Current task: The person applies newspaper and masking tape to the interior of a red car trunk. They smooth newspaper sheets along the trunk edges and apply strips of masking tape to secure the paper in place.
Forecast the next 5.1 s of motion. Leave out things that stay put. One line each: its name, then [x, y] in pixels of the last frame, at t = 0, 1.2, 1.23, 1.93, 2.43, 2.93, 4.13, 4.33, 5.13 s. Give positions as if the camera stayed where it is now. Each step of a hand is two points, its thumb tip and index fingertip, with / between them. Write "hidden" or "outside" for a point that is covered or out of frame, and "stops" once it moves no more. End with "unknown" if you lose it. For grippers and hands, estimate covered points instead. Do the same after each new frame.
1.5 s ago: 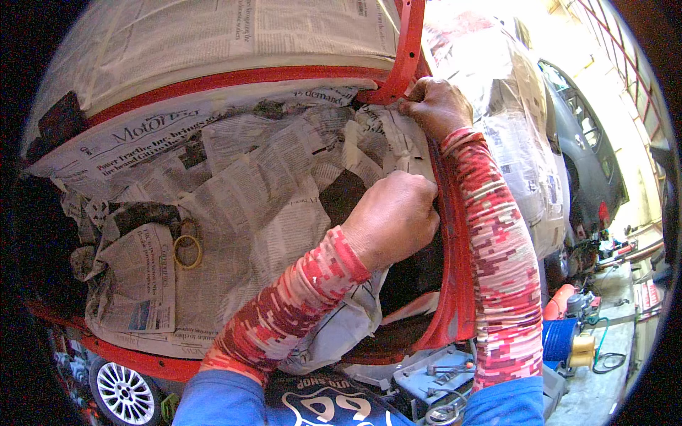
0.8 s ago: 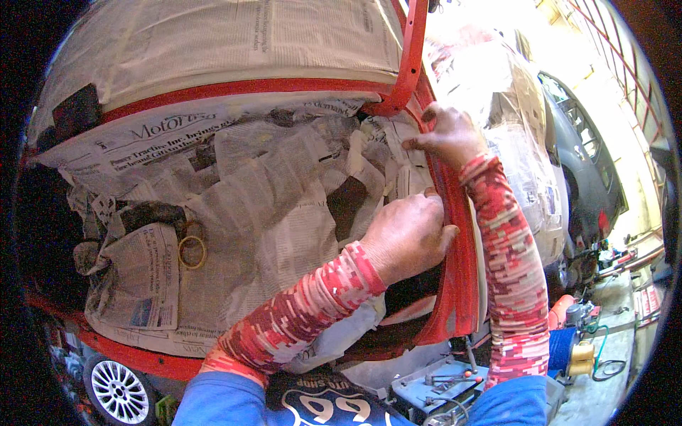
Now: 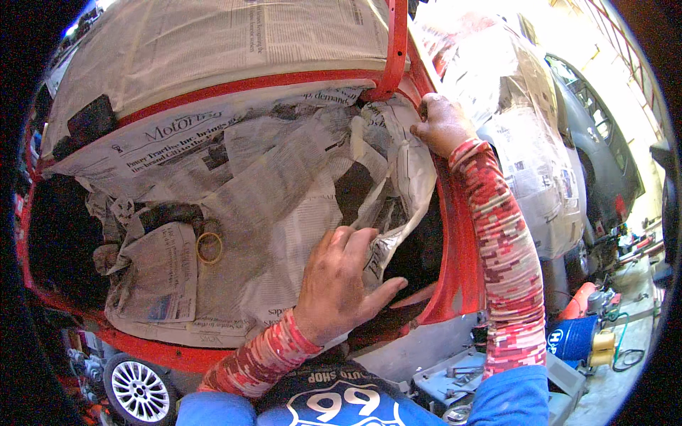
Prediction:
newspaper sheet with taped edge: [320, 218] [337, 240] [337, 240] [341, 232] [334, 233] [339, 225] [332, 228] stops
left hand: [396, 275]/[376, 231] [424, 291]/[442, 259] [426, 290]/[442, 258] [427, 257]/[440, 212] [431, 255]/[444, 225] [445, 234]/[440, 205] [431, 250]/[429, 244] [431, 251]/[430, 244] [415, 243]/[416, 233]
right hand: [412, 128]/[423, 114] [412, 121]/[424, 107] [413, 121]/[424, 107] [413, 118]/[424, 105] [413, 121]/[425, 108] [413, 122]/[424, 107] [424, 157]/[426, 126] [431, 178]/[434, 140] [427, 166]/[438, 144]

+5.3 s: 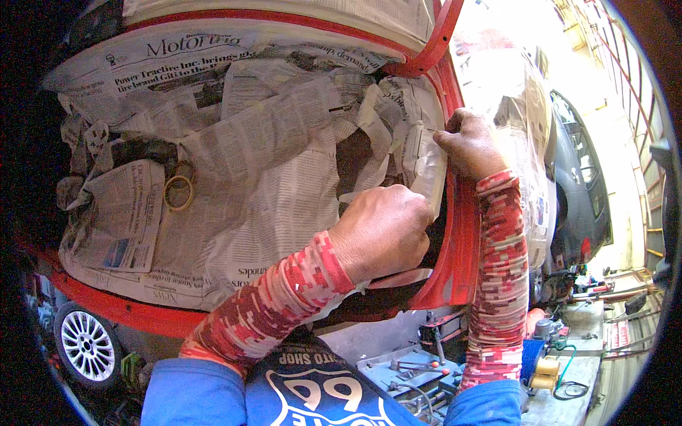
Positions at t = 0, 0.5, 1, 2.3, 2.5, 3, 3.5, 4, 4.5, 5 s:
newspaper sheet with taped edge: [317, 197] [323, 198] [325, 203] [325, 217] stops
left hand: [413, 235]/[410, 227] [424, 241]/[423, 236] [425, 241]/[430, 237] [377, 311]/[408, 284] [385, 311]/[411, 289] [390, 311]/[416, 298] [392, 310]/[411, 297] [388, 313]/[412, 299] [384, 314]/[414, 301] [427, 282]/[423, 270]
right hand: [435, 137]/[448, 131] [433, 139]/[449, 130] [436, 164]/[447, 141] [439, 205]/[437, 166] [438, 208]/[440, 171] [443, 233]/[442, 198] [437, 289]/[428, 275] [429, 299]/[423, 267] [422, 302]/[432, 260] [449, 265]/[444, 217]

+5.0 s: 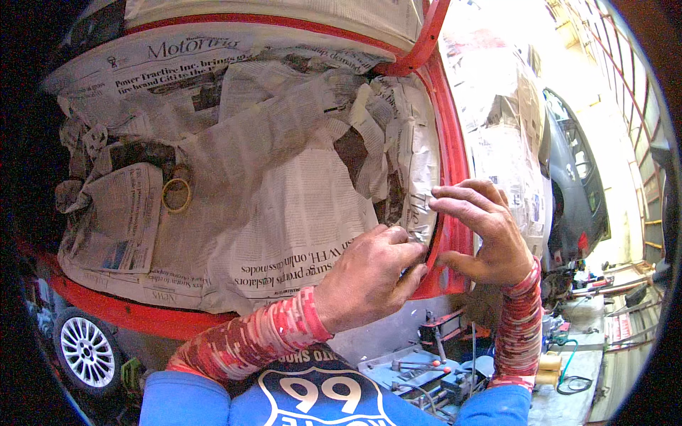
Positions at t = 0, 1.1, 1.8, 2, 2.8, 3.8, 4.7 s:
left hand: [423, 269]/[418, 258] [420, 260]/[424, 249] [422, 262]/[425, 254] [420, 263]/[426, 252] [389, 279]/[420, 226] [400, 335]/[412, 290] [377, 329]/[401, 283]
right hand: [444, 253]/[436, 206] [449, 213]/[435, 201] [453, 216]/[439, 203] [453, 215]/[439, 203] [454, 259]/[431, 244] [433, 295]/[418, 271] [418, 87]/[433, 75]

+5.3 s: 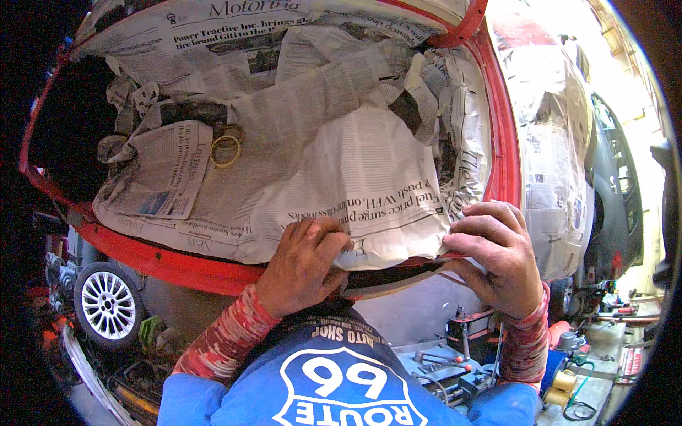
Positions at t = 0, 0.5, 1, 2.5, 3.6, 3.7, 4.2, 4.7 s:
left hand: [343, 278]/[346, 244] [337, 255]/[348, 243] [402, 280]/[404, 250] [419, 245]/[425, 234] [427, 267]/[438, 250] [418, 273]/[434, 254] [375, 275]/[389, 258] [375, 279]/[396, 257]
right hand: [447, 265]/[451, 241] [454, 253]/[454, 239] [440, 259]/[453, 242] [453, 256]/[452, 240] [455, 260]/[445, 236] [456, 262]/[444, 239] [439, 255]/[450, 247] [445, 271]/[435, 255]

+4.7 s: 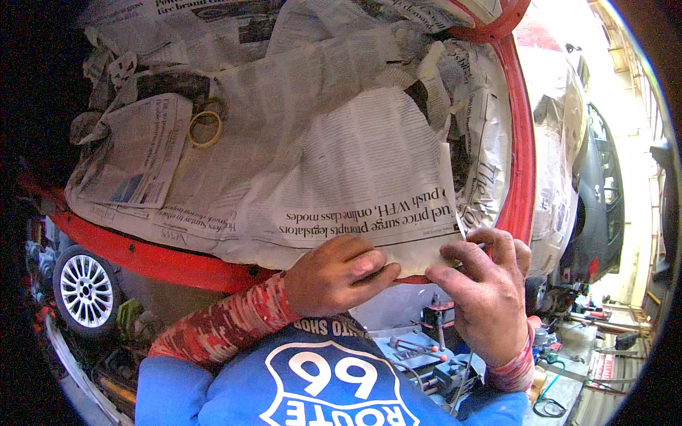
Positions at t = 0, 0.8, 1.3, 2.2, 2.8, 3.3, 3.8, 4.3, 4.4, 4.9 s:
newspaper sheet with taped edge: [389, 165] [377, 172] [376, 170] [378, 176] [381, 170] [389, 165] stops
left hand: [370, 289]/[394, 269] [320, 271]/[327, 258] [324, 277]/[339, 263] [328, 279]/[337, 266] [327, 275]/[331, 266] [349, 297]/[360, 274] [350, 306]/[361, 276] [357, 306]/[365, 276] [361, 308]/[370, 279] [366, 313]/[374, 284]
right hand: [448, 291]/[439, 274] [433, 296]/[422, 275] [434, 295]/[424, 274] [403, 301]/[406, 286] [398, 301]/[399, 281] [402, 324]/[401, 280] [480, 266]/[482, 237] [474, 272]/[469, 249] [469, 278]/[463, 255] [455, 284]/[467, 259]

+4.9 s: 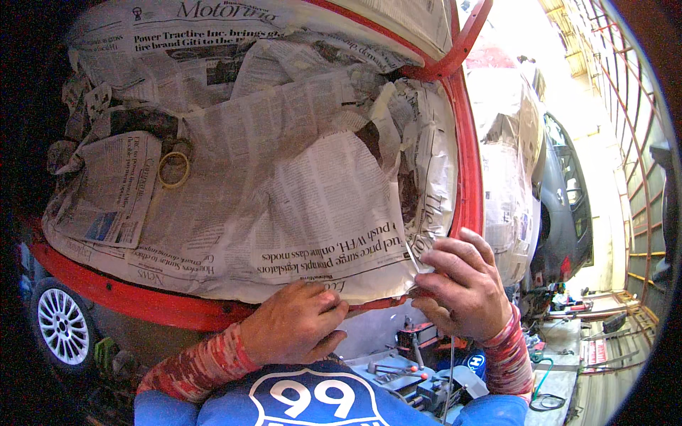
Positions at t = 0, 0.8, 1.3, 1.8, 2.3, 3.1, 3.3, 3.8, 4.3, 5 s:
left hand: [337, 339]/[341, 312] [309, 334]/[321, 307] [238, 304]/[235, 281] [235, 289]/[236, 279] [244, 296]/[245, 282] [262, 304]/[270, 289] [284, 307]/[290, 289] [373, 299]/[376, 284] [394, 277]/[417, 249] [401, 280]/[411, 268]
right hand: [415, 304]/[423, 280] [330, 329]/[313, 289] [348, 327]/[336, 300] [349, 321]/[338, 298] [348, 325]/[340, 300] [355, 330]/[342, 304] [424, 281]/[412, 259] [431, 269]/[419, 258] [440, 259]/[425, 245] [435, 270]/[424, 259]

